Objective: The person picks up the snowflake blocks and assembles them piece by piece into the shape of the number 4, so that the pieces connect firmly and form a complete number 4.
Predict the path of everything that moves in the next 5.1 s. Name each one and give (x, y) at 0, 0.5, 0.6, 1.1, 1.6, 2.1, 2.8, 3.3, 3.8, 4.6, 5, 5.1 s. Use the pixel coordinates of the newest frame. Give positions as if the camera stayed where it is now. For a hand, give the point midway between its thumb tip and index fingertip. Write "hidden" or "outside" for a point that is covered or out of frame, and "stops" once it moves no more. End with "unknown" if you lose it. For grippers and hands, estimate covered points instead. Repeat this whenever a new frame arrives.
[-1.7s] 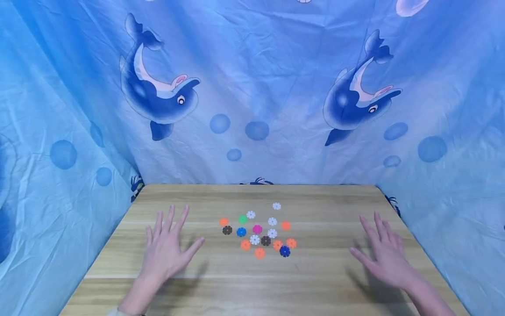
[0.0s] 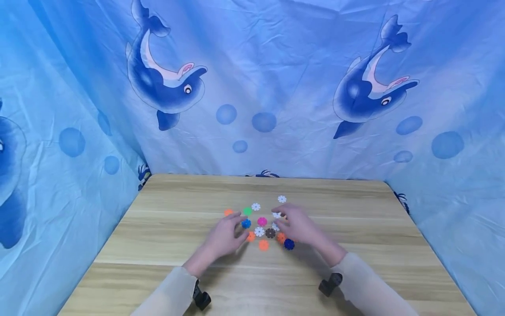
orange snowflake block: (251, 237) (252, 236) (252, 237) (249, 233) (255, 205) (259, 204) (261, 210) (258, 203) (255, 206) (258, 208) stops
white snowflake block: (260, 232) (259, 235) (258, 234) (262, 233) (269, 204) (269, 205) (271, 214) (269, 203) (267, 207) (269, 210) stops
left hand: (243, 227) (247, 238) (247, 240) (245, 234) (252, 208) (257, 208) (259, 215) (258, 208) stops
right hand: (268, 219) (252, 235) (253, 236) (257, 234) (265, 206) (268, 207) (271, 221) (280, 199) (286, 210) (285, 217) stops

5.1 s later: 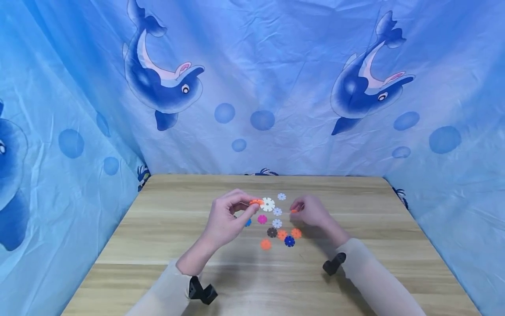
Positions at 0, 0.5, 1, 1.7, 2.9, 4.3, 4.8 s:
orange snowflake block: (294, 212) (289, 195) (284, 191) (284, 197) stops
right hand: (287, 215) (281, 198) (279, 193) (280, 199) (285, 201) (275, 220) (272, 228)

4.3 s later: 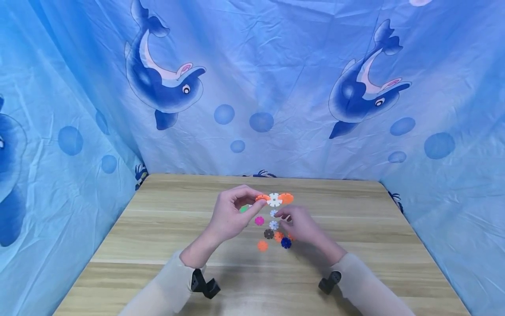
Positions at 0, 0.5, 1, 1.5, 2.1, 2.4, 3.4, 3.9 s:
orange snowflake block: (262, 198) (261, 197) (263, 197) (262, 192) stops
white snowflake block: (274, 200) (273, 199) (274, 199) (273, 194) (270, 190) (270, 191) (271, 195) (273, 194)
white snowflake block: (274, 226) (274, 226) (278, 226) (286, 204) (294, 184) (292, 185) (289, 193) (292, 195)
left hand: (261, 203) (260, 202) (261, 201) (260, 196) (257, 193) (257, 193) (258, 197) (261, 196)
right hand: (273, 221) (269, 228) (272, 229) (279, 209) (297, 190) (295, 196) (292, 203) (291, 203)

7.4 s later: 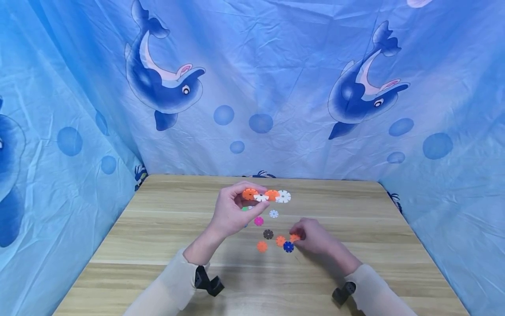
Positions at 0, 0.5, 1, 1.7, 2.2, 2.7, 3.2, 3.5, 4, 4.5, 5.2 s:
orange snowflake block: (249, 194) (249, 192) (250, 191) (251, 192) (250, 195) (249, 197) (251, 194) (255, 189) (259, 186) (253, 184) (251, 185)
white snowflake block: (261, 197) (261, 195) (261, 195) (263, 195) (261, 198) (260, 200) (263, 197) (267, 190) (271, 187) (264, 184) (262, 186)
orange snowflake block: (272, 195) (271, 193) (272, 192) (273, 193) (272, 194) (271, 197) (274, 193) (279, 190) (282, 187) (276, 183) (274, 185)
white snowflake block: (283, 197) (283, 194) (283, 193) (285, 194) (283, 197) (282, 200) (285, 197) (290, 191) (292, 188) (286, 184) (285, 185)
orange snowflake block: (294, 238) (298, 221) (300, 192) (297, 191) (295, 194) (295, 199) (297, 194) (301, 189) (304, 185) (298, 182) (296, 184)
left hand: (262, 200) (262, 198) (262, 197) (265, 198) (271, 199) (272, 203) (272, 200) (264, 195) (257, 189) (250, 188) (249, 188)
right hand: (288, 241) (291, 224) (295, 193) (291, 194) (290, 198) (289, 203) (292, 199) (296, 192) (299, 187) (291, 200) (269, 212)

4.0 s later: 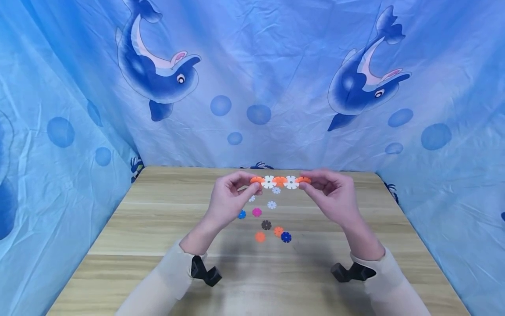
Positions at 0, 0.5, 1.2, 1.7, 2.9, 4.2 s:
orange snowflake block: (257, 181) (251, 179) (249, 180) (252, 182) (251, 180) (245, 178)
white snowflake block: (269, 182) (262, 179) (261, 180) (264, 181) (263, 181) (257, 178)
orange snowflake block: (280, 182) (274, 178) (272, 179) (276, 181) (275, 180) (268, 177)
white snowflake block: (291, 183) (285, 179) (283, 180) (287, 182) (287, 181) (280, 178)
orange snowflake block: (304, 181) (298, 178) (296, 180) (300, 182) (300, 181) (292, 177)
white snowflake block: (271, 205) (271, 205) (271, 205) (271, 207) (282, 202) (302, 176)
left hand: (255, 184) (248, 182) (246, 183) (249, 184) (250, 184) (243, 181)
right hand: (298, 182) (290, 194) (267, 205) (266, 209) (276, 202) (306, 183)

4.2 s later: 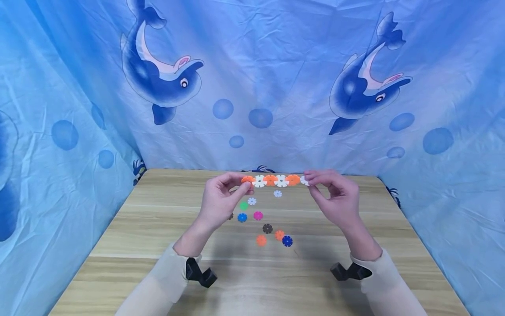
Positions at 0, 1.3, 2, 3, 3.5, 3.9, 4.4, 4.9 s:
orange snowflake block: (248, 181) (251, 185) (253, 185) (249, 193) (239, 191) (236, 192) stops
white snowflake block: (260, 181) (263, 185) (265, 186) (259, 194) (250, 192) (247, 194) stops
orange snowflake block: (271, 180) (274, 184) (276, 185) (270, 191) (261, 189) (258, 190) stops
white snowflake block: (282, 181) (285, 185) (287, 187) (281, 194) (273, 191) (270, 192) stops
orange snowflake block: (294, 180) (296, 184) (298, 186) (293, 194) (285, 190) (282, 191) stops
white snowflake block: (305, 180) (307, 186) (309, 187) (303, 196) (297, 192) (295, 193) stops
left hand: (245, 184) (248, 188) (251, 188) (270, 197) (261, 193) (257, 194) stops
right hand: (308, 186) (308, 191) (309, 193) (302, 202) (302, 193) (288, 213) (278, 233) (276, 239)

